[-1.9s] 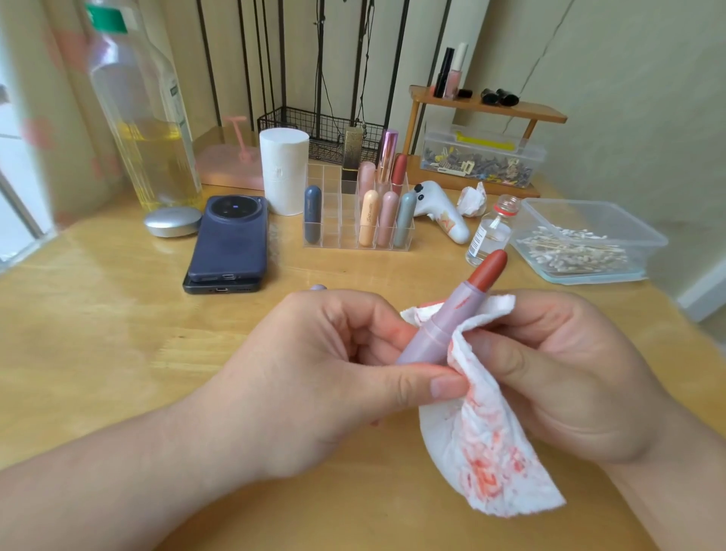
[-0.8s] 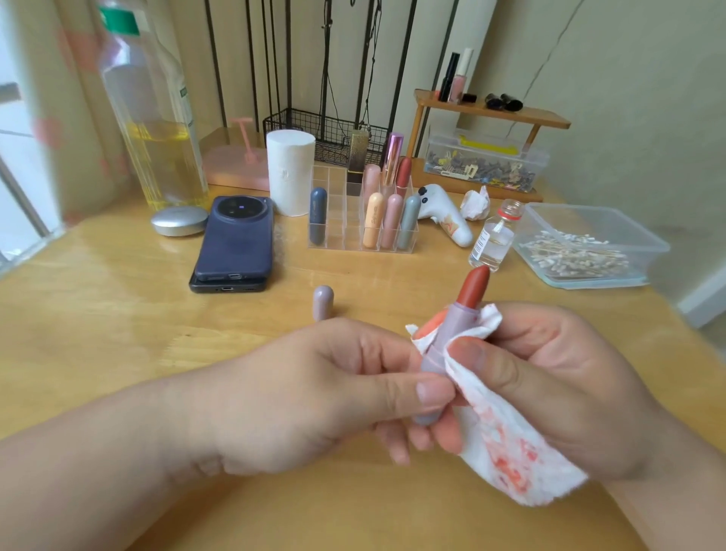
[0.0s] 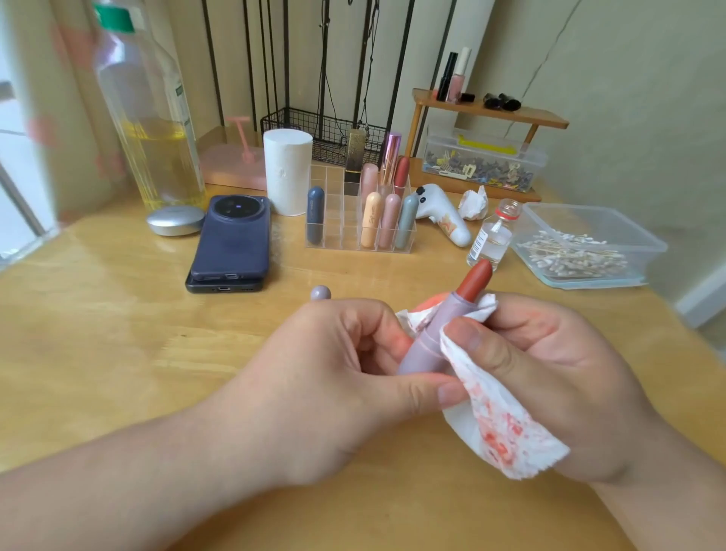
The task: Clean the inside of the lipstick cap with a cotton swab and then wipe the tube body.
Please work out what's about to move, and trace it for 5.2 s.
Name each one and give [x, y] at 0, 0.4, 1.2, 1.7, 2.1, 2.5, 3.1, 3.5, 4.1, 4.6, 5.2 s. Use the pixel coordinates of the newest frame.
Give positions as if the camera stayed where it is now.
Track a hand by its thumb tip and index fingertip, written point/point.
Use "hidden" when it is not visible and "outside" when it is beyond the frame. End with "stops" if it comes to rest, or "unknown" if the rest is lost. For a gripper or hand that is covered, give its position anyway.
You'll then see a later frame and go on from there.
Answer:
lavender lipstick tube: [436, 339] [449, 335] [453, 357] [449, 363] [435, 330] [437, 341] [437, 352] [424, 334] [438, 354] [433, 357] [433, 320]
red-stained white tissue: [493, 418] [506, 416] [498, 436] [519, 450] [463, 385] [471, 410] [484, 402] [488, 386] [486, 427] [477, 442] [439, 374]
left hand: [468, 407]/[411, 374] [460, 398]/[443, 384] [456, 402]/[465, 427] [477, 435]/[433, 407] [440, 377]/[467, 380] [447, 390]/[461, 395] [468, 406]/[478, 422] [447, 378]/[470, 404] [454, 398]/[475, 425] [463, 423]/[440, 412] [416, 351]/[427, 373]
right hand: [467, 316]/[417, 325] [463, 314]/[425, 341] [492, 329]/[439, 322] [486, 339]/[445, 337] [495, 320]/[460, 329] [496, 349]/[482, 328] [463, 343]/[463, 334] [485, 312]/[481, 302] [446, 338]/[417, 361] [449, 334]/[425, 343] [486, 326]/[465, 324]

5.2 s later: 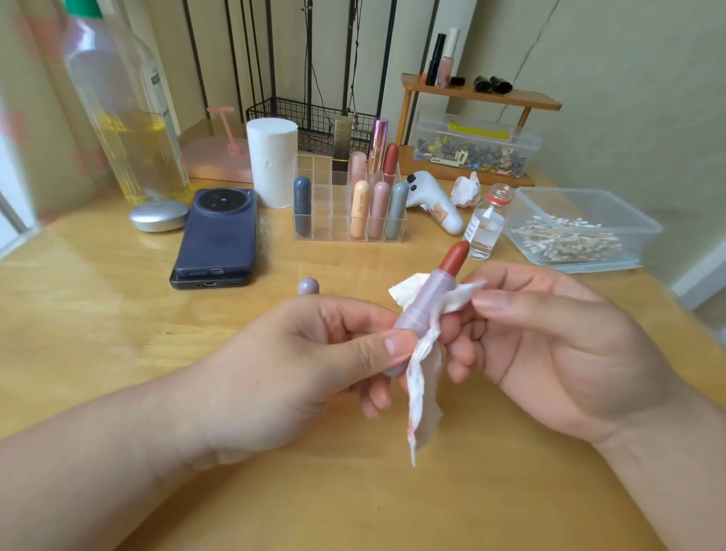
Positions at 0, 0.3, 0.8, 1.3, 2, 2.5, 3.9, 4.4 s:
lavender lipstick tube: [421, 309] [432, 331] [430, 349] [425, 352] [427, 341] [430, 317] [425, 342] [420, 347]
red-stained white tissue: [425, 364] [445, 394] [447, 395] [451, 397] [449, 374] [425, 366] [405, 404] [434, 311]
left hand: [402, 341]/[416, 363] [417, 361]/[445, 398] [433, 377]/[438, 418] [429, 371]/[435, 404] [437, 402]/[438, 369] [417, 308]/[416, 374] [419, 313]/[374, 397] [413, 355]/[409, 361]
right hand: [473, 312]/[452, 311] [471, 326]/[437, 329] [469, 331]/[441, 334] [448, 340]/[429, 344] [463, 318]/[443, 323] [470, 319]/[457, 299] [425, 364]/[437, 334] [462, 301]/[464, 297]

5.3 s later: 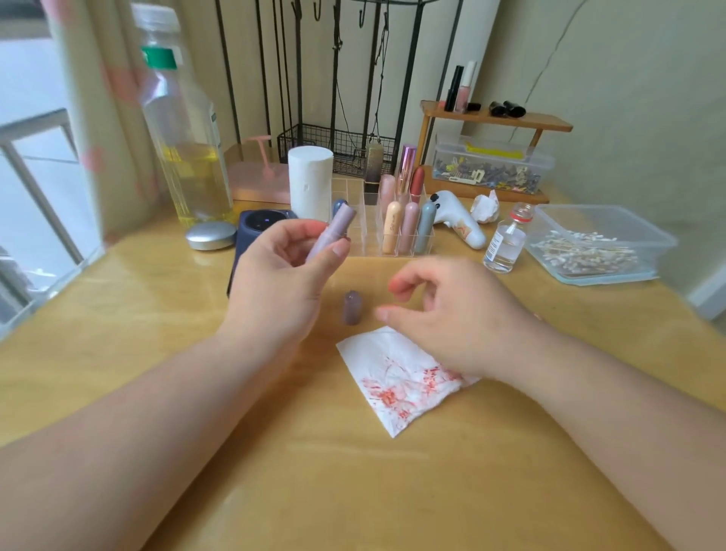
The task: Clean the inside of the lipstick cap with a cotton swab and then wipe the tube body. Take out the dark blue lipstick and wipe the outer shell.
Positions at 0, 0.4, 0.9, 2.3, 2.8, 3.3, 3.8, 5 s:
lavender lipstick tube: [331, 235] [342, 223] [405, 284] [388, 205] [372, 236] hidden hidden [381, 235]
lavender lipstick cap: [353, 307] [372, 288] [442, 257] [402, 173] [378, 210] hidden hidden [384, 210]
dark blue lipstick tube: [339, 235] [339, 235] [339, 235] [339, 235] [339, 235] [338, 234] [344, 217] [421, 314]
dark blue lipstick cap: [339, 206] [339, 206] [339, 206] [339, 206] [339, 206] [341, 208] [354, 189] [403, 284]
left hand: [350, 236]/[333, 229] [341, 229]/[346, 238] [412, 292]/[408, 282] [323, 235]/[337, 257] [324, 236]/[337, 249] [337, 250]/[339, 261] [354, 257]/[343, 246] [416, 299]/[419, 308]
right hand: [372, 309]/[385, 289] [365, 285]/[367, 266] [451, 249]/[456, 236] [402, 186]/[389, 168] [370, 202]/[363, 195] [335, 203]/[334, 188] [354, 199]/[346, 174] [394, 331]/[438, 345]

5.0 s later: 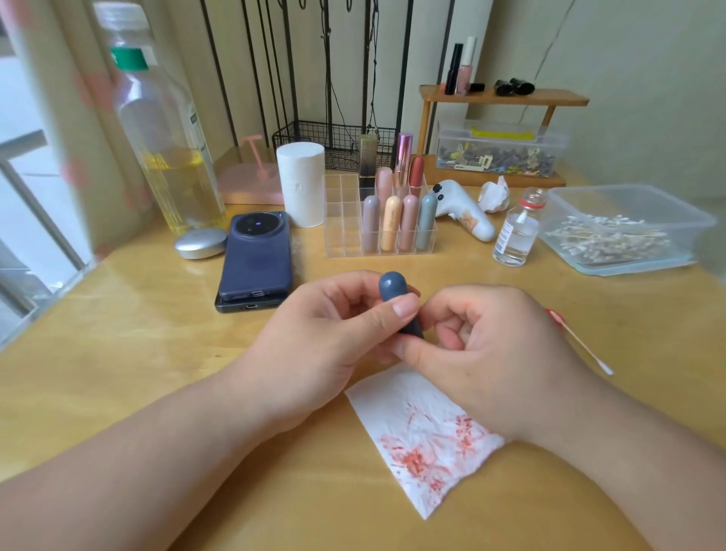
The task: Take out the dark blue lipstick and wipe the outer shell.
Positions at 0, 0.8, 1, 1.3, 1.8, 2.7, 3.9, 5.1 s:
red-stained white tissue: [422, 437] [422, 437] [422, 437] [422, 437] [422, 437] [460, 397] [483, 332] [457, 374]
dark blue lipstick tube: [411, 324] [445, 281] [448, 282] [433, 286] [392, 290] stops
dark blue lipstick cap: [394, 289] [401, 304] [401, 319] [401, 320] [423, 377] [410, 339] [409, 313] [404, 313]
left hand: [407, 305]/[415, 314] [399, 338]/[409, 292] [402, 354]/[414, 313] [401, 355]/[412, 313] [425, 399]/[433, 364] [423, 369]/[422, 337] [411, 306]/[419, 331] [399, 271]/[390, 357]
right hand: [385, 343]/[437, 355] [424, 301]/[447, 308] [427, 302]/[447, 308] [427, 305]/[443, 304] [403, 319]/[403, 262] [457, 341]/[441, 268] [440, 325]/[443, 347] [424, 322]/[463, 379]

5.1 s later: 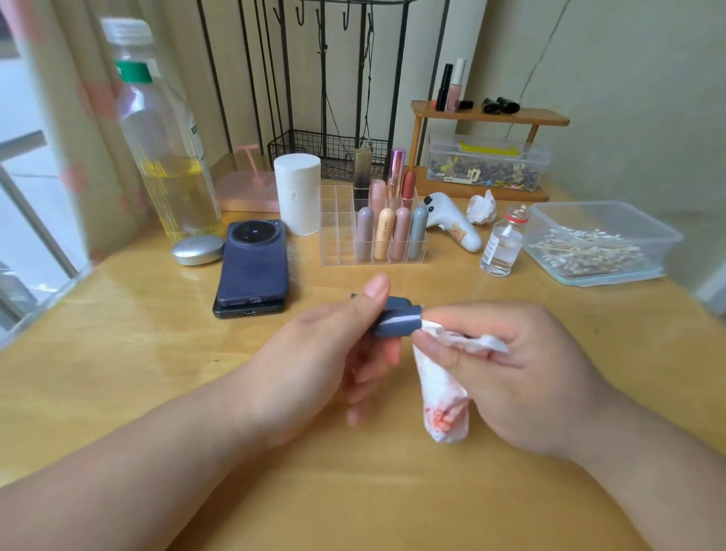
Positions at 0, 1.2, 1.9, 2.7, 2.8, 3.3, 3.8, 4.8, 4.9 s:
red-stained white tissue: [446, 377] [451, 384] [476, 385] [470, 365] [460, 379] [498, 373] [484, 338] [448, 403] [456, 404]
dark blue lipstick cap: [398, 322] [385, 319] [404, 320] [402, 319] [396, 329] [406, 323] [422, 324] [415, 355] [419, 355]
left hand: [394, 282]/[385, 362] [403, 314]/[389, 345] [410, 330]/[401, 343] [411, 333]/[397, 328] [409, 327]/[396, 343] [420, 339]/[404, 337] [419, 325]/[448, 332] [431, 360]/[445, 363] [434, 362]/[456, 361]
right hand: [416, 329]/[451, 382] [408, 328]/[449, 383] [430, 346]/[404, 374] [432, 330]/[409, 340] [416, 333]/[450, 372] [443, 338]/[400, 341] [442, 286]/[401, 296] [582, 284]/[613, 285] [563, 345]/[598, 345]

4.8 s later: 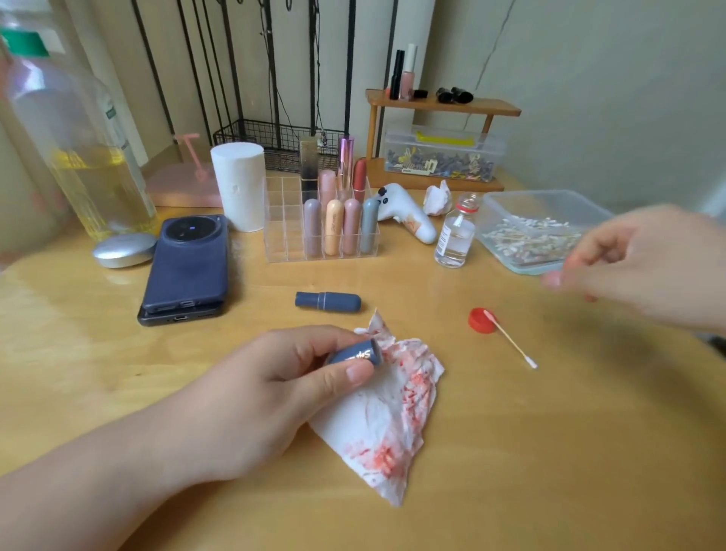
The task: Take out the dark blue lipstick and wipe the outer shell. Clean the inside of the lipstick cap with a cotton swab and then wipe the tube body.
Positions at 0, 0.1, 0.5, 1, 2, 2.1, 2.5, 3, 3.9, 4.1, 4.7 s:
red-stained white tissue: [380, 409] [384, 410] [383, 418] [392, 378] [364, 417] [364, 417] [357, 407] [354, 410] [354, 412] [357, 418] [356, 422]
dark blue lipstick cap: [355, 356] [359, 356] [359, 356] [346, 327] [350, 341] [350, 343] [345, 334] [347, 338] [346, 340] [348, 347] [350, 349]
cotton swab: [510, 339] [510, 339] [513, 328] [436, 306] [420, 345] [419, 337] [411, 346] [402, 328] [397, 351] [394, 334] [391, 338]
left hand: [370, 360]/[389, 362] [374, 363]/[400, 360] [380, 384]/[394, 357] [356, 352]/[363, 320] [350, 348]/[374, 336] [353, 349]/[376, 339] [353, 339]/[368, 331] [346, 350]/[371, 344] [348, 351]/[370, 344] [350, 355]/[372, 352] [352, 355]/[371, 352]
right hand: [527, 273]/[557, 272] [511, 335]/[544, 334] [524, 341]/[524, 346] [453, 304]/[457, 312] [434, 346]/[436, 349] [434, 338]/[430, 336] [427, 347]/[431, 355] [411, 322]/[433, 342] [407, 347]/[420, 368] [404, 325]/[417, 351] [407, 334]/[410, 354]

